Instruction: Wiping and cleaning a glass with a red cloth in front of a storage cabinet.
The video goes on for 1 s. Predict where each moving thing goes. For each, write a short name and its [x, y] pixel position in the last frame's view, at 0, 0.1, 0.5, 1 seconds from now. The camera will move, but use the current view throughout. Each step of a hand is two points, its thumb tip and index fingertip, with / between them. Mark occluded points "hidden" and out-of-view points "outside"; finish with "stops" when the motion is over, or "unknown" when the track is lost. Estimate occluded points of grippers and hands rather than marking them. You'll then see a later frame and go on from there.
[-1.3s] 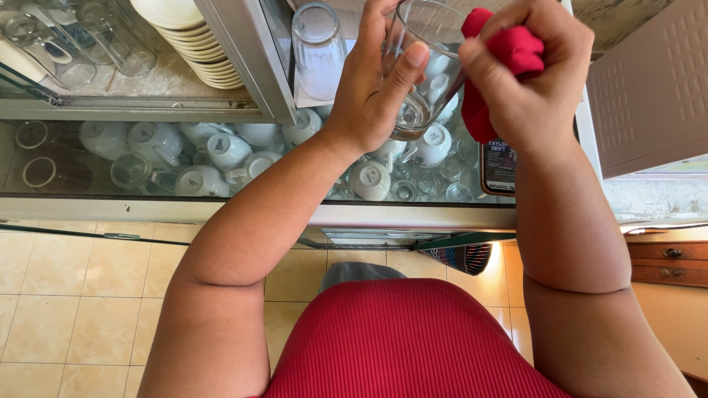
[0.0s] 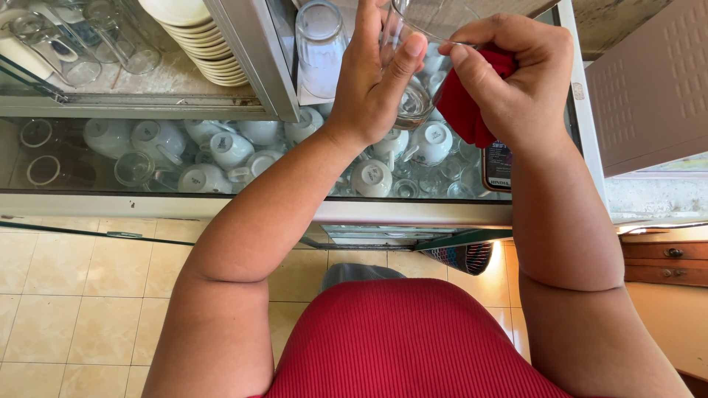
clear drinking glass: [426, 61] [427, 59] [429, 60] [413, 55]
red cloth: [473, 94] [474, 94] [497, 70] [505, 70]
left hand: [417, 49]/outside [418, 51]/outside [416, 48]/outside [390, 36]/outside
right hand: [466, 51]/[457, 50] [467, 54]/[459, 56] [541, 19]/[518, 14] [505, 18]/[526, 45]

